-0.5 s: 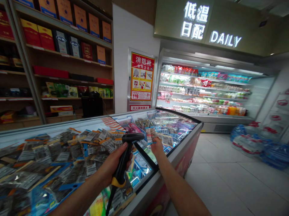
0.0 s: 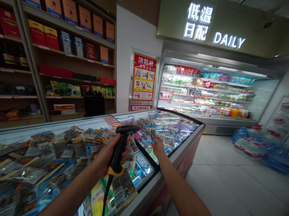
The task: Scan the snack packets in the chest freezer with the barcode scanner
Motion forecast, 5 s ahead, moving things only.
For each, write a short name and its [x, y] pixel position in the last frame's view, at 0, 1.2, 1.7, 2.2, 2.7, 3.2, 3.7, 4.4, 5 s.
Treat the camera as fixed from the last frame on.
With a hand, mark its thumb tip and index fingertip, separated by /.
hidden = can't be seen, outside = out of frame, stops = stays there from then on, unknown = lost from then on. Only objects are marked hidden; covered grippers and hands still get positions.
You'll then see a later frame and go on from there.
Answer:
black and yellow barcode scanner: [121, 145] [117, 147] [116, 142] [127, 150] [125, 149] [124, 149] [119, 146] [122, 147] [124, 150]
small clear snack packet: [151, 134] [147, 139] [138, 142] hidden hidden hidden hidden hidden hidden
small clear snack packet: hidden [160, 138] [160, 138] [162, 137] [166, 130] [150, 134] [145, 139] hidden hidden
small clear snack packet: [169, 142] [169, 142] [169, 142] [169, 142] [169, 142] [169, 142] [169, 142] [166, 140] [150, 131]
left hand: [122, 135]/[127, 142] [120, 139]/[121, 147] [118, 133]/[122, 141] [129, 141]/[132, 151] [127, 140]/[131, 148] [127, 140]/[130, 148] [121, 137]/[125, 144] [125, 138]/[127, 147] [128, 139]/[129, 148]
right hand: [154, 139]/[156, 138] [153, 140]/[154, 140] [142, 143]/[140, 139] [164, 137]/[168, 135] [165, 134]/[165, 132] [150, 137]/[151, 134] [146, 139]/[145, 135] [158, 135]/[162, 135] [150, 135]/[151, 134]

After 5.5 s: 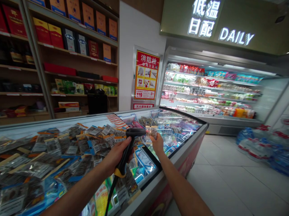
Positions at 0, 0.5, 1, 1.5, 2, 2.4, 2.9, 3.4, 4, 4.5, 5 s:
black and yellow barcode scanner: [129, 147] [122, 144] [119, 141] [123, 144] [123, 144] [127, 147] [129, 148] [128, 147] [129, 147] [117, 138] [139, 139]
small clear snack packet: [151, 133] [151, 131] [136, 135] hidden hidden hidden hidden hidden hidden hidden hidden
small clear snack packet: hidden hidden hidden hidden [166, 137] [152, 133] [149, 135] [150, 134] [150, 135] [132, 134] hidden
left hand: [133, 138]/[134, 149] [125, 134]/[126, 144] [121, 132]/[125, 141] [125, 135]/[129, 142] [125, 136]/[128, 143] [130, 138]/[132, 149] [132, 138]/[134, 150] [131, 136]/[133, 148] [131, 136]/[133, 146] [117, 128]/[123, 137] [139, 136]/[139, 128]
right hand: [151, 136]/[152, 135] [150, 134]/[151, 132] [140, 132]/[142, 129] [172, 131]/[175, 128] [168, 135]/[169, 135] [157, 130]/[158, 131] [155, 131]/[155, 133] [156, 132]/[156, 133] [157, 132]/[157, 133] [135, 132]/[134, 127] [139, 135]/[135, 133]

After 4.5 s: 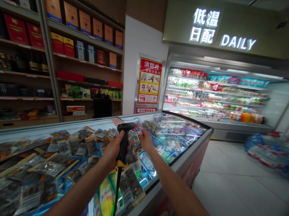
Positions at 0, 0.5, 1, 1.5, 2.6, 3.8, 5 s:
black and yellow barcode scanner: [123, 141] [143, 142] [175, 153] [181, 155] [175, 157] [160, 136] [152, 142]
orange-edged snack packet: hidden hidden hidden [137, 158] [150, 129] hidden hidden
left hand: [124, 131]/[129, 140] [143, 139]/[144, 132] [127, 183]/[124, 169] [131, 150]/[127, 154] [147, 133]/[147, 133] [141, 135]/[142, 131] [138, 135]/[133, 128]
right hand: [139, 135]/[138, 130] [144, 138]/[140, 136] [177, 146]/[173, 149] [180, 147]/[177, 150] [173, 147]/[170, 152] [158, 132]/[159, 134] [152, 136]/[148, 141]

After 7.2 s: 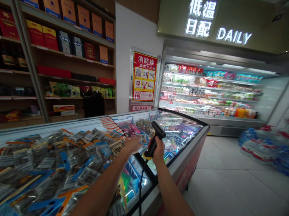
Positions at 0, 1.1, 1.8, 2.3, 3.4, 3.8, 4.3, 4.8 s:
black and yellow barcode scanner: [154, 140] [146, 146] [152, 143] [151, 145] [150, 141] [117, 140] [83, 145] [90, 144]
clear packet of dark snacks: hidden [127, 132] [134, 133] [137, 132] hidden hidden hidden hidden
left hand: [142, 145]/[142, 143] [128, 138]/[120, 125] [134, 138]/[133, 130] [137, 136]/[136, 132] [142, 131]/[142, 133] [113, 134]/[121, 144] [84, 142]/[90, 150] [90, 143]/[97, 149]
right hand: [156, 137]/[153, 139] [148, 141]/[143, 147] [155, 139]/[149, 141] [153, 139]/[148, 144] [152, 135]/[149, 138] [132, 133]/[129, 131] [145, 142]/[147, 136] [110, 164]/[116, 147]

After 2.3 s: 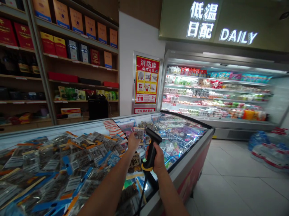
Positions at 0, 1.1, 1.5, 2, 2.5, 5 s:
black and yellow barcode scanner: [152, 148] [151, 144] [117, 143] [86, 148] [92, 147] [98, 161]
snack packet with black and gold label: [135, 163] [135, 163] [135, 163] [135, 163] [119, 150] hidden
left hand: [139, 139]/[138, 134] [143, 133]/[144, 136] [114, 137]/[122, 147] [86, 145]/[92, 153] [91, 146]/[99, 152] [98, 149]/[104, 158]
right hand: [154, 142]/[149, 147] [153, 138]/[150, 141] [133, 136]/[130, 134] [147, 145]/[149, 139] [111, 167]/[117, 149] unknown

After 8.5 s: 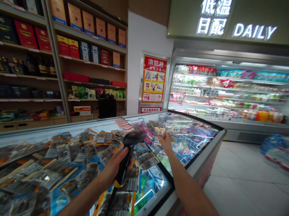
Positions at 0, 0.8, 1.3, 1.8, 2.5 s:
black and yellow barcode scanner: [127, 155] [126, 153] [125, 153] [136, 151] [125, 146]
left hand: [129, 147]/[131, 158] [128, 146]/[131, 155] [127, 144]/[130, 152] [141, 142]/[142, 151] [129, 137]/[130, 146]
right hand: [159, 136]/[160, 134] [158, 137]/[158, 133] [159, 135]/[159, 132] [161, 135]/[161, 132] [165, 137]/[167, 133]

